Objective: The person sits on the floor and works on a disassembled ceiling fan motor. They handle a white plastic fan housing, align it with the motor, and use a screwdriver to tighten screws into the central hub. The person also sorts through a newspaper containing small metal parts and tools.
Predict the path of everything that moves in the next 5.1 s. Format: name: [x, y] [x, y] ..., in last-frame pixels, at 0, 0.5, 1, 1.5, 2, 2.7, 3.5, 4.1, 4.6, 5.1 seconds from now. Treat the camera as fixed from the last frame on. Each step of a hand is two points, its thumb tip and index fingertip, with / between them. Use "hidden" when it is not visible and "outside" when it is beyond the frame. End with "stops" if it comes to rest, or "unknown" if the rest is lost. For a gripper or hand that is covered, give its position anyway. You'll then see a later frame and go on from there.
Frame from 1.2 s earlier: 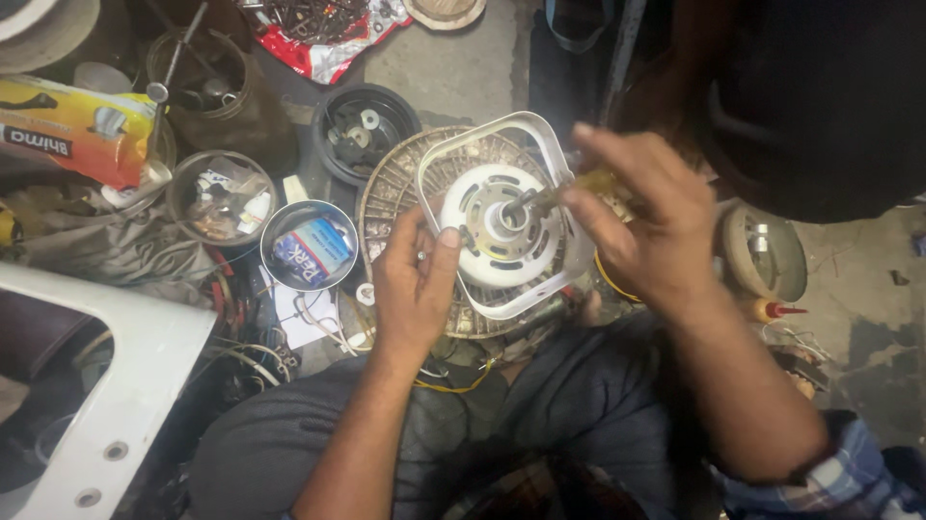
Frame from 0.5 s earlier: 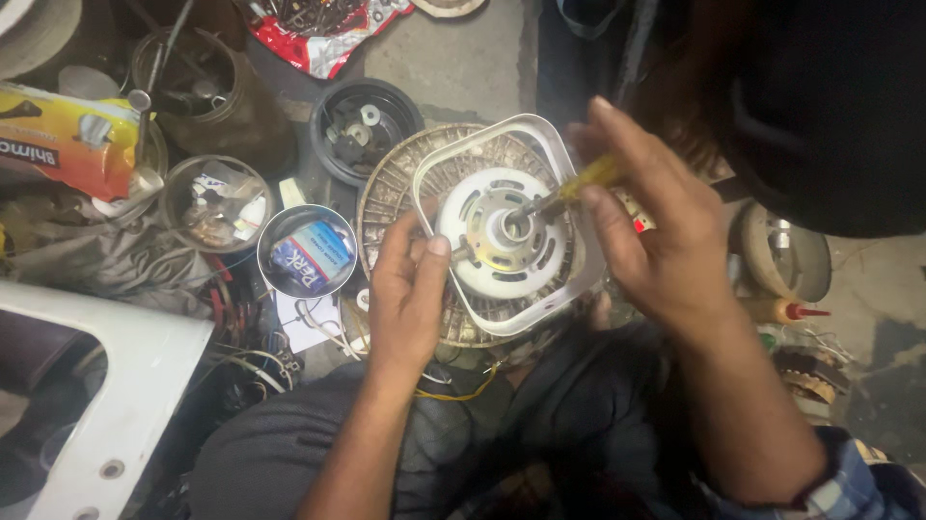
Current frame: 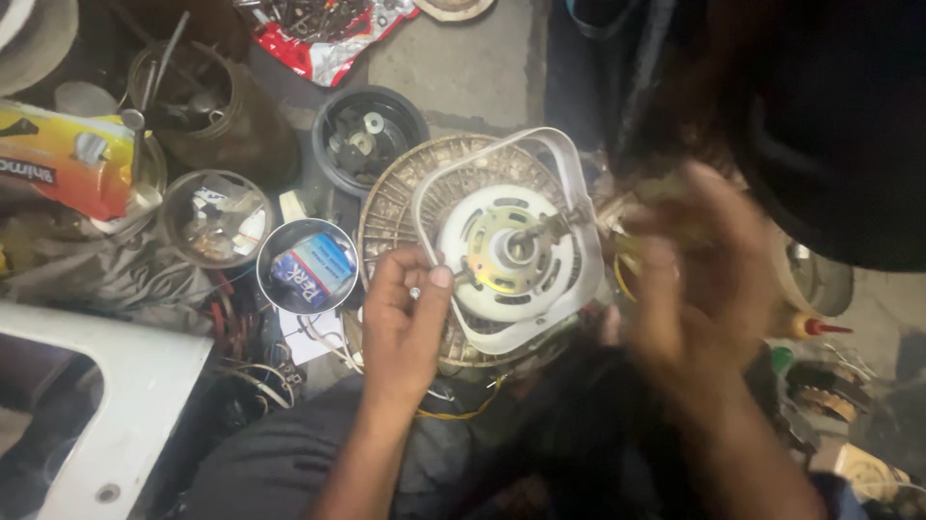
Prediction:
yellow-handled screwdriver: hidden hidden hidden hidden hidden hidden [589, 381] [552, 331] [520, 288] [520, 270]
left hand: [442, 272]/[440, 261] [431, 260]/[444, 276] [433, 256]/[451, 270] [430, 251]/[449, 266] [428, 246]/[444, 269] [395, 260]/[408, 254] [489, 389]/[508, 344] [439, 275]/[436, 223] stops
right hand: [638, 237]/[680, 181] [545, 350]/[573, 287] [525, 339]/[557, 285] [508, 337]/[564, 262] [497, 336]/[560, 253] [524, 337]/[558, 286] [544, 370]/[547, 352] [495, 266]/[493, 248] stops

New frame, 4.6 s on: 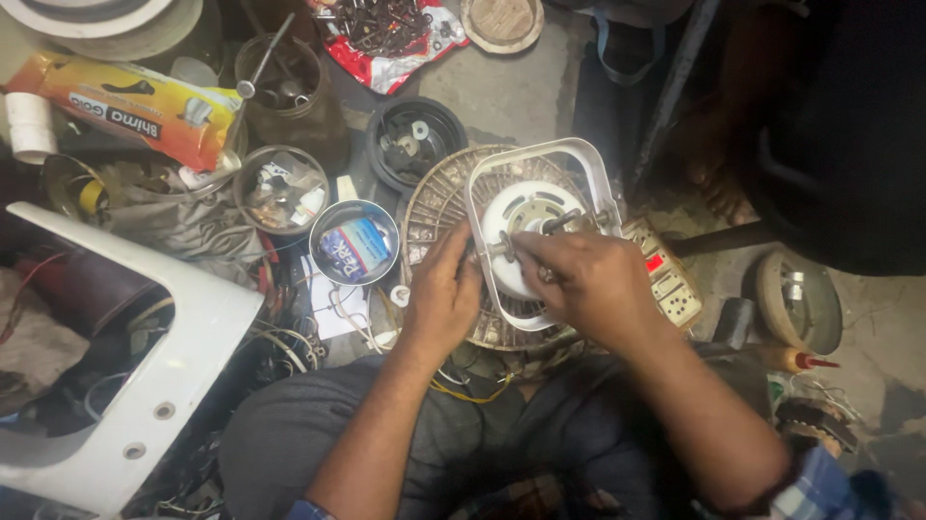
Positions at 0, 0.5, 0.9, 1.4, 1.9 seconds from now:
yellow-handled screwdriver: [547, 273] [548, 258] [636, 240] [573, 218] [561, 224]
right hand: [525, 259]/[516, 235] [523, 259]/[519, 240] [649, 199]/[653, 162] [577, 221]/[606, 155] [565, 231]/[572, 160]

